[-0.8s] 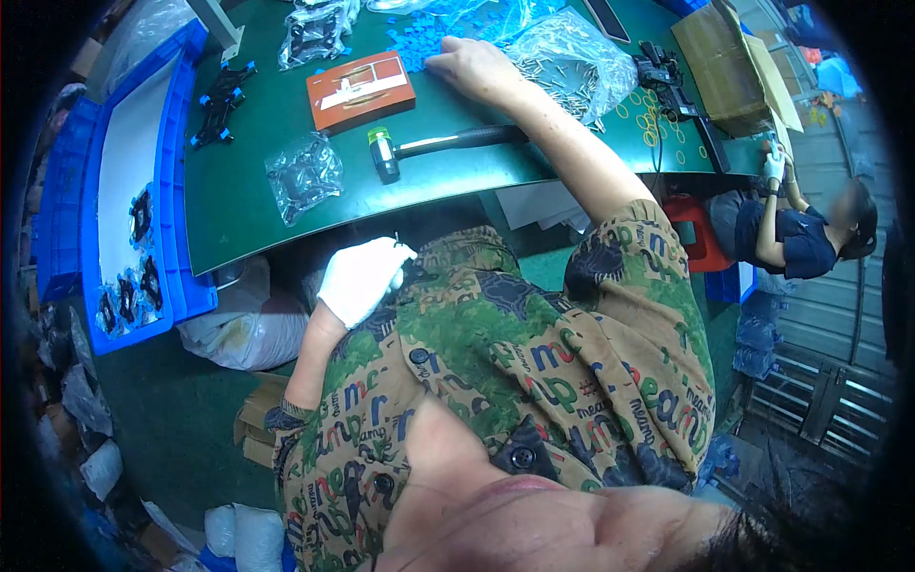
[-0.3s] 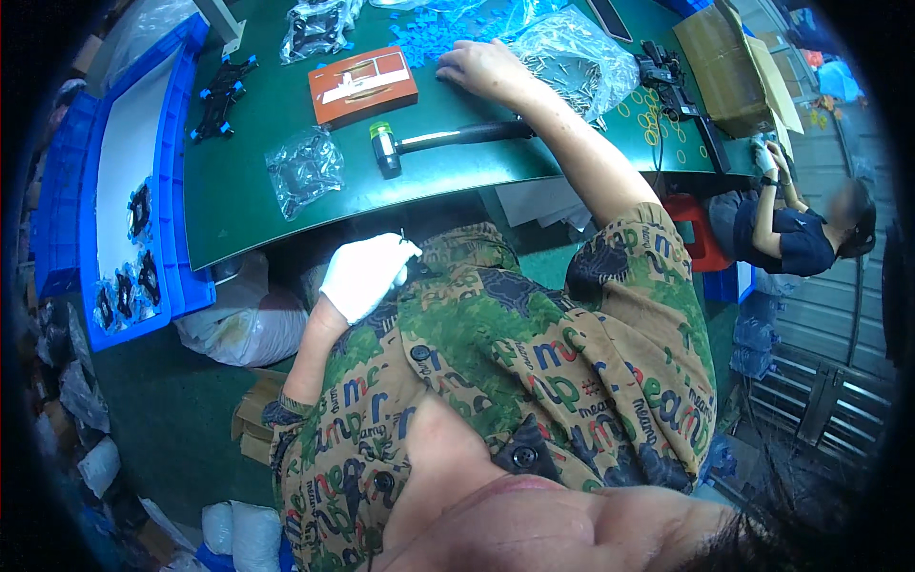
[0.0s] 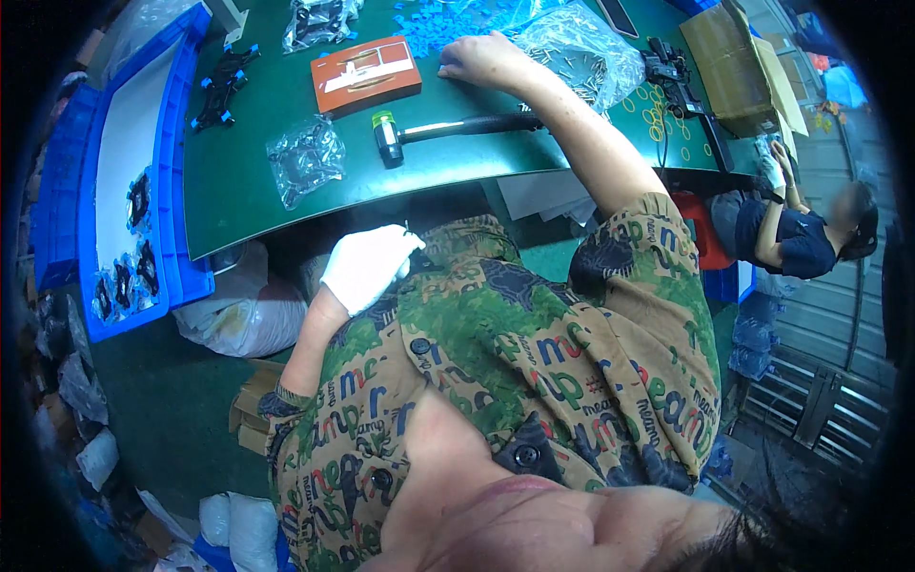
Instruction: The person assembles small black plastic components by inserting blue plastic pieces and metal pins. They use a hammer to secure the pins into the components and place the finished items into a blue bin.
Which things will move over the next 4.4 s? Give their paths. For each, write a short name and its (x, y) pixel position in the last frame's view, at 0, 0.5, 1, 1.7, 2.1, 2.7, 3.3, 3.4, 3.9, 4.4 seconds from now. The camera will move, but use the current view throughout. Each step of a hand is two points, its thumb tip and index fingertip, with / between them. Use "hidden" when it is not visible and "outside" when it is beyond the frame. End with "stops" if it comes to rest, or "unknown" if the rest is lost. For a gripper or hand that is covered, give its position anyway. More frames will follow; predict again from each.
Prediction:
black plastic bracket: (409, 257) (415, 258) (421, 261) (421, 269) (341, 217) (412, 220) (406, 219) (408, 220) (404, 235) (409, 255)
small blue plastic piece: hidden hidden (417, 231) (385, 235) (365, 239) (424, 261) (421, 260) (421, 259) (406, 273) (407, 291)
small metal pin: hidden hidden hidden hidden (500, 65) (456, 107) (396, 173) (398, 176) (405, 190) (408, 217)
left hand: (411, 252)/(414, 250) (414, 252)/(417, 255) (420, 248)/(412, 262) (416, 256)/(426, 264) (333, 239)/(341, 187) (400, 190)/(415, 186) (401, 186)/(409, 192) (403, 188)/(408, 193) (404, 213)/(416, 211) (409, 230)/(421, 237)
right hand: (443, 73)/(449, 61) (433, 134)/(435, 124) (426, 238)/(433, 229) (416, 255)/(450, 258) (494, 89)/(492, 81) (465, 94)/(462, 85) (409, 178)/(404, 174) (408, 179)/(402, 174) (419, 197)/(403, 185) (424, 218)/(408, 209)

